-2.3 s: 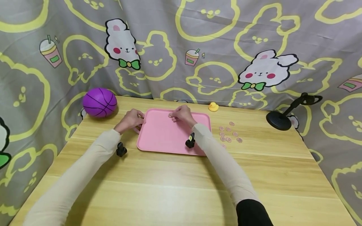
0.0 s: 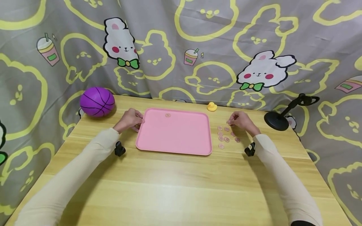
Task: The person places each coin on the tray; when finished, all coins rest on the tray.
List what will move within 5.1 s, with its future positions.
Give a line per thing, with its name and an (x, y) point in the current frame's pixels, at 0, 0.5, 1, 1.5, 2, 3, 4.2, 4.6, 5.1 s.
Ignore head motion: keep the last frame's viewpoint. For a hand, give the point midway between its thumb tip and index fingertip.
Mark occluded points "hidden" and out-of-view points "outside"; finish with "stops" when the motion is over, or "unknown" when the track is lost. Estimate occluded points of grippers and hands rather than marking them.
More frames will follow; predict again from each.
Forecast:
small pinkish coin: (229, 123) (204, 113) (176, 118) (168, 120) stops
small pinkish coin: (227, 129) (227, 129) (227, 129) (227, 129) (227, 129) hidden (228, 130) (225, 126) (204, 120)
right hand: (230, 121) (205, 112) (178, 116) (168, 119) (167, 121) (192, 116) (228, 129) (227, 126) (205, 120)

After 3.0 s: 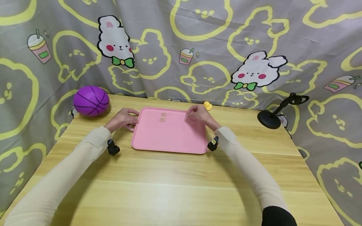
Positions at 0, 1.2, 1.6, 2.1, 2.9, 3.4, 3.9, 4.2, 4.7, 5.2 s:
small pinkish coin: hidden (223, 128) (220, 125) (199, 119) (166, 123) (162, 126) stops
right hand: (188, 115) (222, 128) (222, 124) (201, 119) (167, 121) (162, 126) (163, 126) (168, 121) (188, 119) (216, 119)

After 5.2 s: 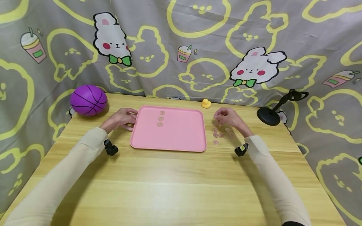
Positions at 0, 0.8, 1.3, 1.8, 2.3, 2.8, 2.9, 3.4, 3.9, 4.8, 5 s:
small pinkish coin: (227, 130) (228, 131) (224, 127) (198, 122) (169, 127) (161, 130) stops
right hand: (215, 117) (228, 129) (226, 126) (200, 120) (171, 123) (161, 130) (161, 130) (160, 130) (171, 124) (225, 123) (230, 129)

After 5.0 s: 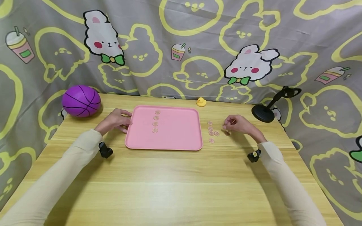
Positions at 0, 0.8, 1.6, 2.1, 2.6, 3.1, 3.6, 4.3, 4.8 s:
small pinkish coin: (227, 133) (227, 133) (201, 125) (166, 131) (155, 136) stops
right hand: (225, 127) (228, 133) (203, 122) (167, 129) (155, 135) (154, 137) (169, 129) (204, 118) (210, 121)

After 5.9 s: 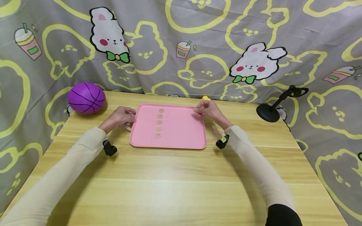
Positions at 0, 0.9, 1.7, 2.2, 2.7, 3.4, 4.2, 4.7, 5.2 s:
small pinkish coin: (196, 109) (168, 110) stops
small pinkish coin: (214, 127) (214, 127) (214, 127) (214, 127) (214, 127) (214, 124) (184, 117) (169, 116) (167, 116)
right hand: (196, 109) (168, 110) (175, 109) (197, 108) (214, 116) (215, 125) (184, 116) (169, 116) (170, 117)

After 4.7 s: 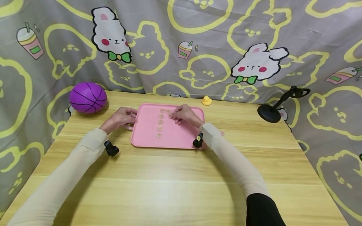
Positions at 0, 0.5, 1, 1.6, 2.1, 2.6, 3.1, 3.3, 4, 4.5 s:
small pinkish coin: (222, 133) (222, 133) (222, 133) (222, 133) (222, 133) (219, 127) (188, 119) (177, 121) (169, 122) (168, 122)
right hand: (171, 116) (171, 117) (182, 112) (212, 116) (222, 131) (221, 126) (190, 118) (178, 120) (171, 123) (173, 121)

